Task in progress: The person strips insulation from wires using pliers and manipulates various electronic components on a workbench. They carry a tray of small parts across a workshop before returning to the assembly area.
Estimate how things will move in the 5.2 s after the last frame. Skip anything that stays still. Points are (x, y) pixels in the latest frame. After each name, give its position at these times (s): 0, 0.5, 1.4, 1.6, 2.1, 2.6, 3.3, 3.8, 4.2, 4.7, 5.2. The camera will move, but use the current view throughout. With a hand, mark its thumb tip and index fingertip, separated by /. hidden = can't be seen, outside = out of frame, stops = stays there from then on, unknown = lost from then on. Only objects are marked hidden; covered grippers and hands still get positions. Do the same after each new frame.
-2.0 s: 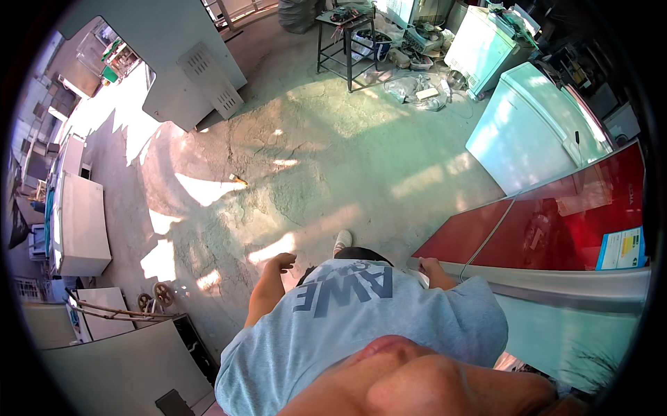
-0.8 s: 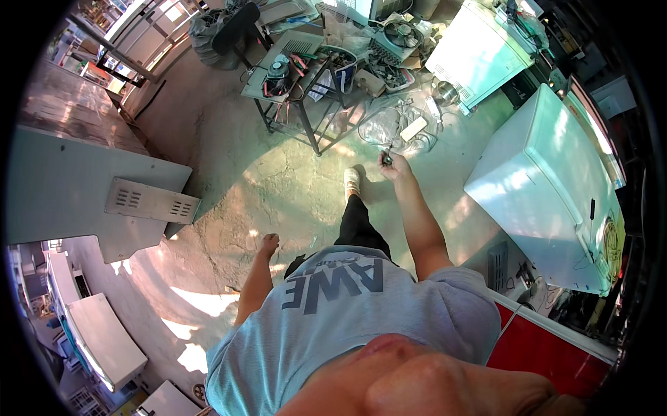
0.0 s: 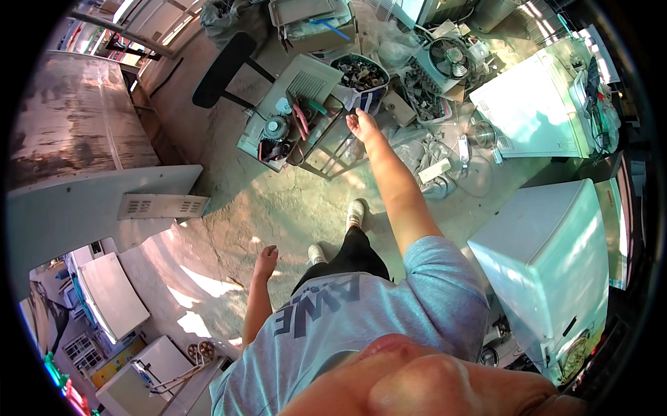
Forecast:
red-handled pliers: (298, 114) (298, 114) (303, 111) (295, 106) (376, 338) (313, 395) (303, 399) outside outside outside hidden
left hand: (275, 251)/(273, 248) (272, 236)/(271, 237) (314, 114)/(300, 121) (309, 112)/(303, 116) (358, 326)/(371, 315) (335, 377)/(348, 373) (361, 409)/(370, 407) outside/(376, 413) (388, 399)/(393, 394) (406, 398)/(405, 392) (439, 412)/(439, 409)
right hand: (358, 110)/(354, 114) (428, 273)/(426, 274) (361, 359)/(358, 358) (388, 327)/(389, 325) (381, 334)/(392, 313) (319, 385)/(320, 382) (303, 388)/(302, 388) (272, 384)/(274, 382) outside outside outside

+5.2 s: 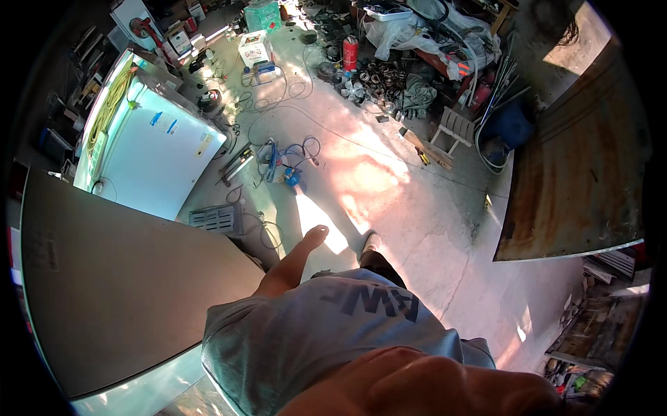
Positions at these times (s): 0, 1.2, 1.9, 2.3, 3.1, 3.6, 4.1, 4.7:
red-handled pliers: hidden hidden (317, 34) (347, 28) outside (251, 7) (252, 11) (227, 12)
clear plastic tray of small metal parts: hidden hidden (265, 0) (265, 0) (265, 0) (265, 0) (267, 5) (241, 10)
left hand: (328, 231)/(327, 232) (295, 92)/(297, 96) (265, 79)/(269, 84) (258, 38)/(258, 42) outside (253, 5)/(253, 8) (260, 8)/(260, 10) (232, 11)/(232, 14)
right hand: (428, 324)/(423, 328) (414, 119)/(414, 123) (318, 35)/(323, 37) (346, 26)/(350, 30) outside (271, 6)/(275, 8) (273, 10)/(275, 11) (260, 6)/(260, 9)

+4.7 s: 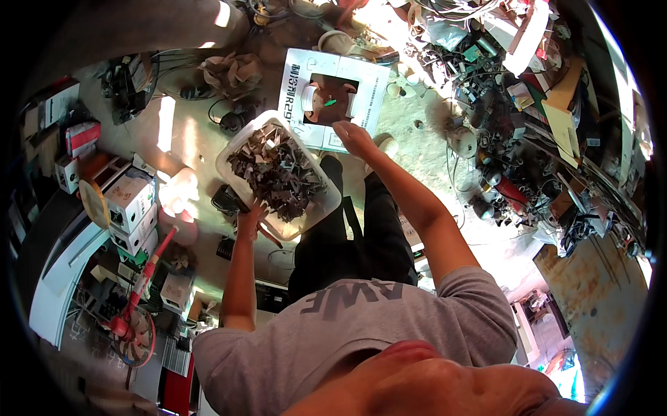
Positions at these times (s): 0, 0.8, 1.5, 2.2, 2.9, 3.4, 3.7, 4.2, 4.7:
red-handled pliers: (255, 220) (290, 257) (354, 172) (311, 176) (244, 184) (290, 100) (470, 23) (531, 148) (567, 90)
clear plastic tray of small metal parts: (277, 173) (308, 210) (409, 159) (428, 132) (434, 134) stops
white and green R290 cardboard box: (333, 99) (359, 104) (404, 101) stops
left hand: (260, 203)/(256, 193) (297, 247)/(287, 229) (367, 165)/(366, 161) (394, 133)/(378, 121) (245, 154)/(258, 151) (271, 107)/(261, 74) outside unknown
right hand: (335, 128)/(332, 128) (375, 124)/(377, 123) (437, 149)/(417, 150) (431, 147)/(425, 146) (283, 213)/(285, 175) (306, 128)/(310, 123) (455, 47)/(448, 45) (515, 139)/(511, 131) (556, 80)/(539, 66)

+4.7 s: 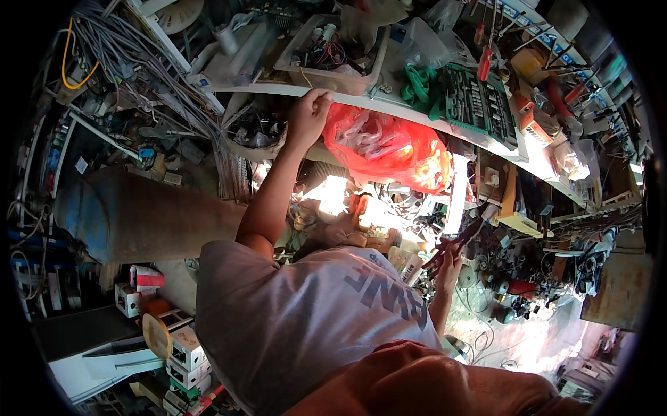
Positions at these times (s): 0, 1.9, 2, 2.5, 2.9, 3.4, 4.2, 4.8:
red-handled pliers: (459, 241) (369, 119) (369, 120) (368, 105) (366, 84) (369, 86) (374, 91) (353, 93)
small black component with blue and red wires: hidden (335, 94) (336, 94) (341, 87) (340, 62) (337, 65) (343, 58) (327, 57)
left hand: (330, 96)/(331, 95) (341, 100)/(341, 86) (341, 101)/(341, 86) (347, 96)/(346, 91) (351, 74)/(352, 64) (356, 79)/(350, 73) (357, 58)/(350, 55) (339, 50)/(337, 48)
right hand: (449, 243)/(441, 240) (371, 139)/(376, 130) (371, 139)/(376, 130) (372, 120)/(380, 119) (372, 98)/(379, 103) (374, 101)/(377, 102) (367, 103)/(373, 106) (344, 103)/(348, 106)

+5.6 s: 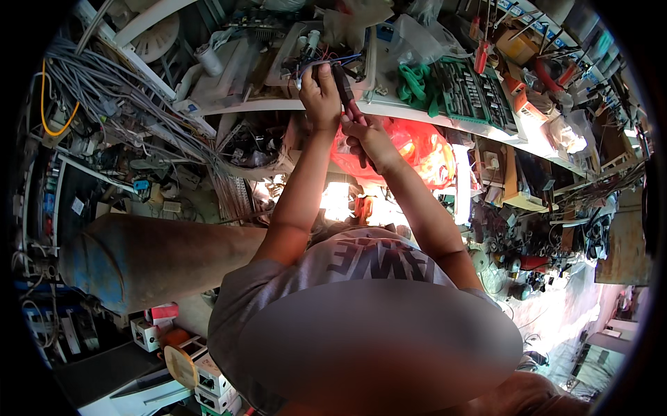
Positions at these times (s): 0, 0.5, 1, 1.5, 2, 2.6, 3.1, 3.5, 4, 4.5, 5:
red-handled pliers: (351, 107) (348, 111) (362, 149) (366, 154) (378, 155) (381, 156) (414, 177) (433, 219) (469, 142) (417, 116) (402, 107)
small black component with blue and red wires: (318, 71) (318, 73) (294, 79) (322, 105) (335, 111) (334, 116) (367, 164) (381, 206) (336, 87) (334, 90) (339, 68)
left hand: (323, 65)/(328, 65) (319, 64)/(326, 70) (293, 75)/(300, 84) (321, 100)/(324, 98) (338, 114)/(336, 106) (336, 118)/(336, 117) (367, 167)/(358, 156) (362, 203)/(370, 190) (342, 91)/(345, 98) (334, 89)/(340, 89) (344, 72)/(350, 76)
right hand: (342, 120)/(346, 122) (340, 120)/(344, 117) (359, 153)/(348, 146) (372, 160)/(357, 163) (384, 161)/(367, 167) (382, 169)/(377, 173) (438, 198)/(436, 181) (457, 239)/(452, 218) (472, 163)/(465, 164) (417, 124)/(412, 129) (405, 115)/(393, 119)

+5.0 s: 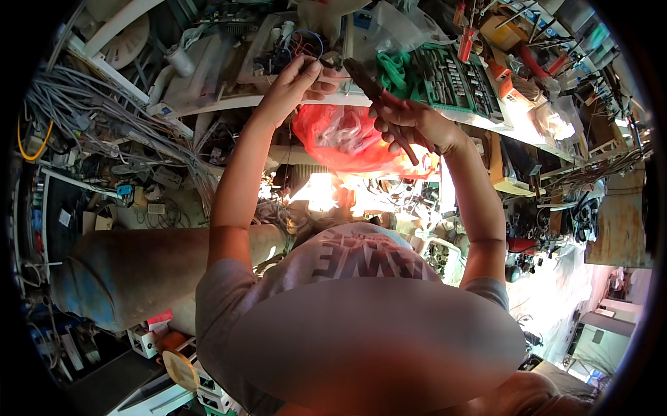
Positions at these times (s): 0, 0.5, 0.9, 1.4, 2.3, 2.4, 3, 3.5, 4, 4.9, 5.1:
red-handled pliers: (380, 101) (378, 122) (383, 122) (377, 114) (395, 178) (399, 197) (437, 123) (333, 91) (339, 86) (324, 89) (326, 92)
small black component with blue wire: hidden (305, 41) (316, 53) (323, 87) (345, 168) (348, 189) (250, 78) hidden hidden hidden hidden
small component with red wires: hidden hidden hidden hidden hidden hidden hidden (289, 56) (279, 33) (241, 15) (231, 12)
left hand: (317, 66)/(324, 69) (313, 36)/(312, 38) (330, 54)/(327, 56) (339, 93)/(335, 78) (348, 177)/(330, 165) (344, 199)/(330, 184) (260, 76)/(266, 76) (284, 73)/(284, 71) (277, 32)/(276, 33) (245, 24)/(241, 6) (240, 10)/outside
right hand: (384, 109)/(371, 113) (391, 126)/(365, 123) (384, 133)/(370, 124) (385, 136)/(381, 126) (419, 203)/(412, 183) (426, 224)/(418, 199) (439, 140)/(431, 137) (339, 90)/(321, 98) (342, 87)/(328, 89) (321, 91)/(309, 91) (321, 91)/(310, 93)

